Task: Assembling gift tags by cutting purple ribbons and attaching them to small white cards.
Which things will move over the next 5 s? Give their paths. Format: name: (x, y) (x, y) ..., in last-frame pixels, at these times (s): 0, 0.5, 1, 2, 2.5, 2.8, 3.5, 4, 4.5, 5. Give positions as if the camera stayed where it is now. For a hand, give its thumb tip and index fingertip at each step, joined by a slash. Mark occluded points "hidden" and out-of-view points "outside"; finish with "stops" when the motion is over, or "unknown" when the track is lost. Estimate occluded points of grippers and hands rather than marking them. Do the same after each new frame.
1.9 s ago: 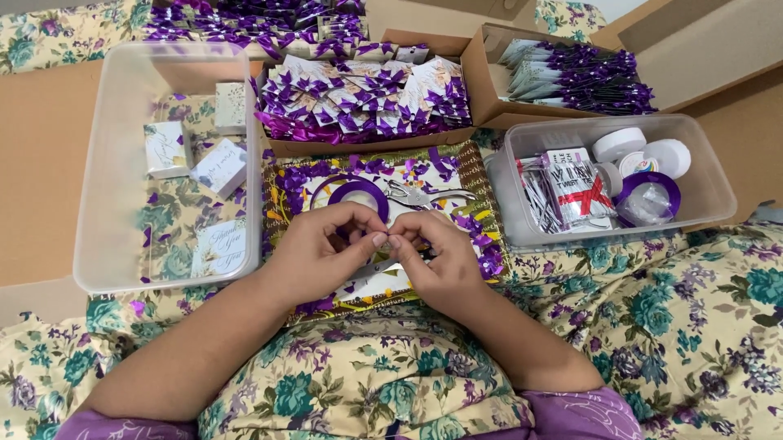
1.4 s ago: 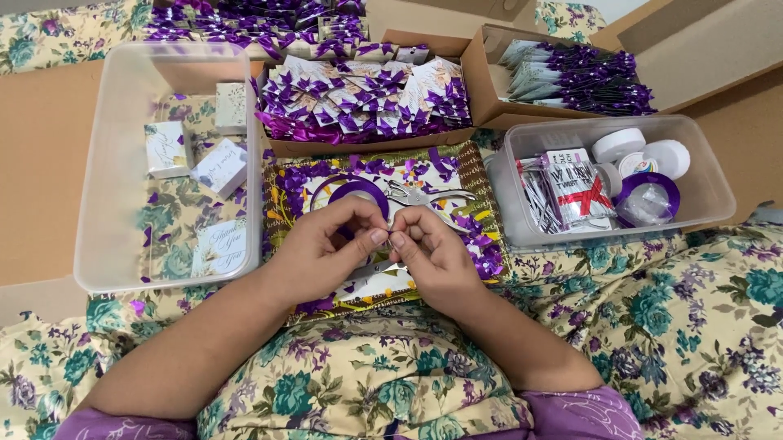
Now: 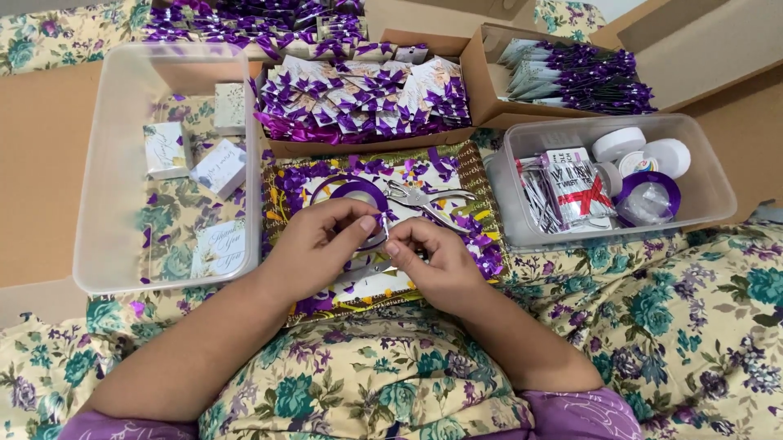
small purple ribbon bow with twist tie: (384, 225) (382, 228) (401, 250) (390, 238) (389, 228) (389, 232) (390, 230) (394, 226) (390, 229) (394, 222)
left hand: (365, 221)/(377, 228) (368, 227)/(373, 235) (388, 261)/(398, 264) (379, 241)/(384, 240) (363, 217)/(386, 224) (374, 235)/(385, 237) (373, 231)/(383, 232) (230, 180)/(237, 155) (226, 249)/(228, 218) (221, 237)/(212, 246)
right hand: (391, 246)/(386, 256) (392, 245)/(384, 248) (400, 232)/(396, 227) (386, 248)/(391, 262) (392, 244)/(392, 254) (388, 248)/(391, 260) (390, 244)/(388, 249) (391, 244)/(394, 241) (397, 242)/(396, 242) (402, 234)/(400, 231)

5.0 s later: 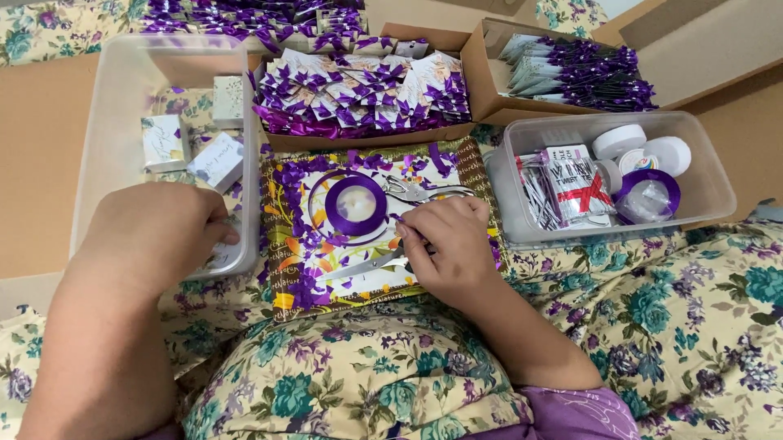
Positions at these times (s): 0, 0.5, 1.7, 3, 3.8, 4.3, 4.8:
metal hole punch pliers: (418, 193) (417, 194) (431, 204) (423, 209) (417, 216) stops
left hand: (220, 233)/(211, 242) (206, 231)/(213, 220) (364, 211)/(372, 196) (357, 204)/(374, 190) (363, 214)/(380, 201) stops
right hand: (403, 231)/(401, 228) (415, 218)/(415, 202) (442, 217)/(429, 192) (441, 218)/(424, 200) (438, 220)/(423, 207) (439, 219)/(423, 210) (442, 219)/(424, 214)

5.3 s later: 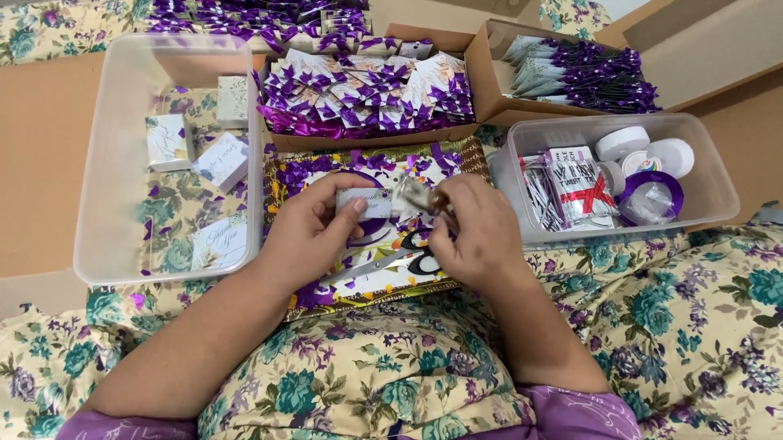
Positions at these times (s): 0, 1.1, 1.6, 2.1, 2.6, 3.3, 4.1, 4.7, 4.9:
small purple ribbon bow with twist tie: hidden hidden (411, 202) (397, 218) (391, 224) stops
small white gift card: (365, 203) (371, 215) (372, 218) (375, 229) (368, 231) (367, 236) stops
metal hole punch pliers: (429, 200) (421, 187) stops
left hand: (358, 204)/(373, 187) (363, 217)/(378, 201) (366, 218)/(380, 203) (376, 231)/(385, 217) (373, 225)/(379, 220) (374, 229)/(378, 226) (372, 233)/(374, 232) stops
right hand: (441, 218)/(434, 195) (413, 209)/(412, 203) (421, 205)/(413, 197) (404, 220)/(398, 200) (418, 209)/(394, 224) (392, 236)/(388, 209) (391, 235)/(389, 218) (392, 234)/(388, 227) (390, 236)/(391, 220)

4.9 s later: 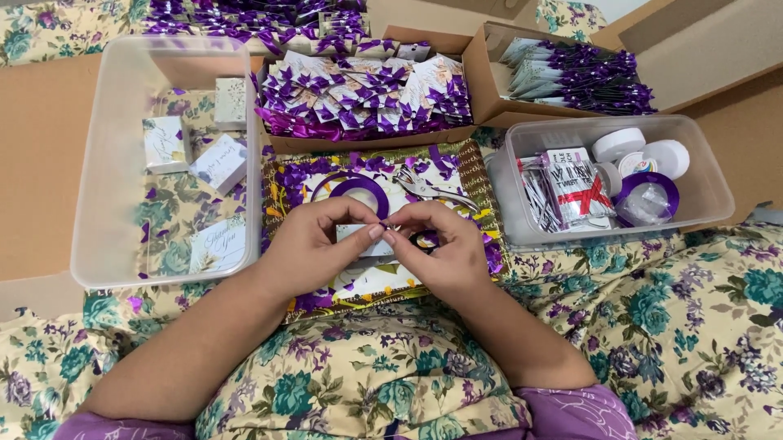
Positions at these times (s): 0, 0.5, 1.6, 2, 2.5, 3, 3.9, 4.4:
small purple ribbon bow with twist tie: (385, 226) (391, 238) (395, 241) (388, 237) (394, 252) (393, 259) (390, 246) (395, 257)
small white gift card: (366, 240) (369, 244) (371, 246) (373, 251) (379, 258) (381, 262) (376, 255) (393, 248)
left hand: (372, 235)/(376, 233) (374, 235)/(380, 233) (378, 240)/(388, 235) (380, 248)/(382, 239) (382, 243)/(388, 247) (385, 248)/(386, 252) (378, 239)/(385, 241) (381, 257)/(386, 261)
right hand: (389, 236)/(390, 220) (397, 248)/(392, 228) (411, 232)/(400, 217) (395, 249)/(396, 233) (397, 248)/(395, 224) (395, 256)/(389, 222) (395, 242)/(390, 248) (396, 264)/(398, 270)

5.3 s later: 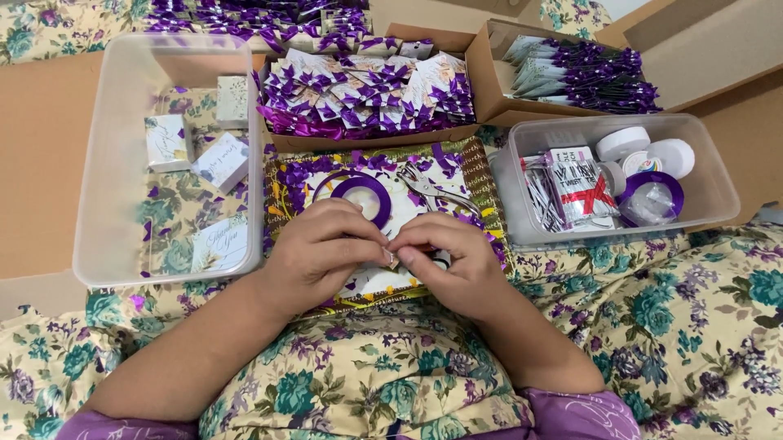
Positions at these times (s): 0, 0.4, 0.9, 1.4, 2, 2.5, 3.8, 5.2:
small purple ribbon bow with twist tie: (393, 258) (396, 261) (399, 265) (397, 261) hidden hidden (389, 233) (391, 227)
left hand: (377, 243)/(385, 261) (378, 244)/(390, 261) (385, 252)/(391, 260) (383, 247)/(389, 255) (385, 243)/(386, 248) (376, 240)/(383, 241) (373, 239)/(373, 203) (371, 238)/(376, 191)
right hand: (402, 249)/(394, 249) (404, 261)/(397, 265) (405, 261)/(404, 271) (405, 250)/(396, 263) (399, 241)/(396, 252) (398, 238)/(395, 238) (394, 241)/(391, 225) (395, 234)/(393, 213)

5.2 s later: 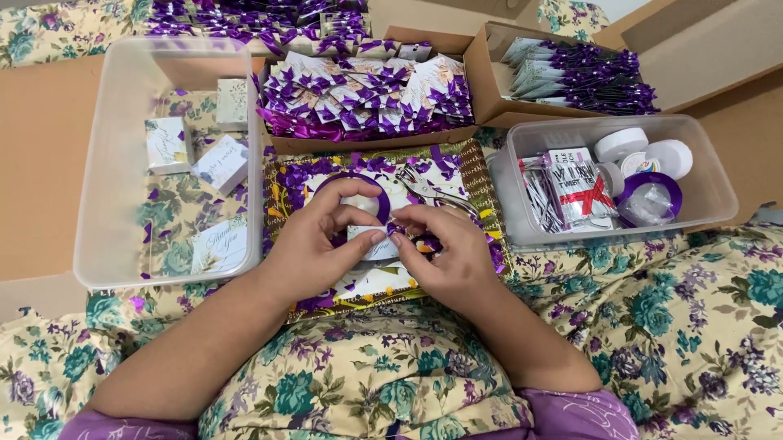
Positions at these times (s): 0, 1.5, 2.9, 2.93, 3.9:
small purple ribbon bow with twist tie: (391, 229) (394, 235) (607, 74) (616, 64) (588, 92)
small white gift card: (373, 242) (374, 246) (571, 76) (580, 67) (554, 91)
right hand: (396, 235)/(394, 214) (410, 236)/(396, 245) (613, 81)/(620, 59) (618, 75)/(626, 56) (595, 97)/(596, 85)

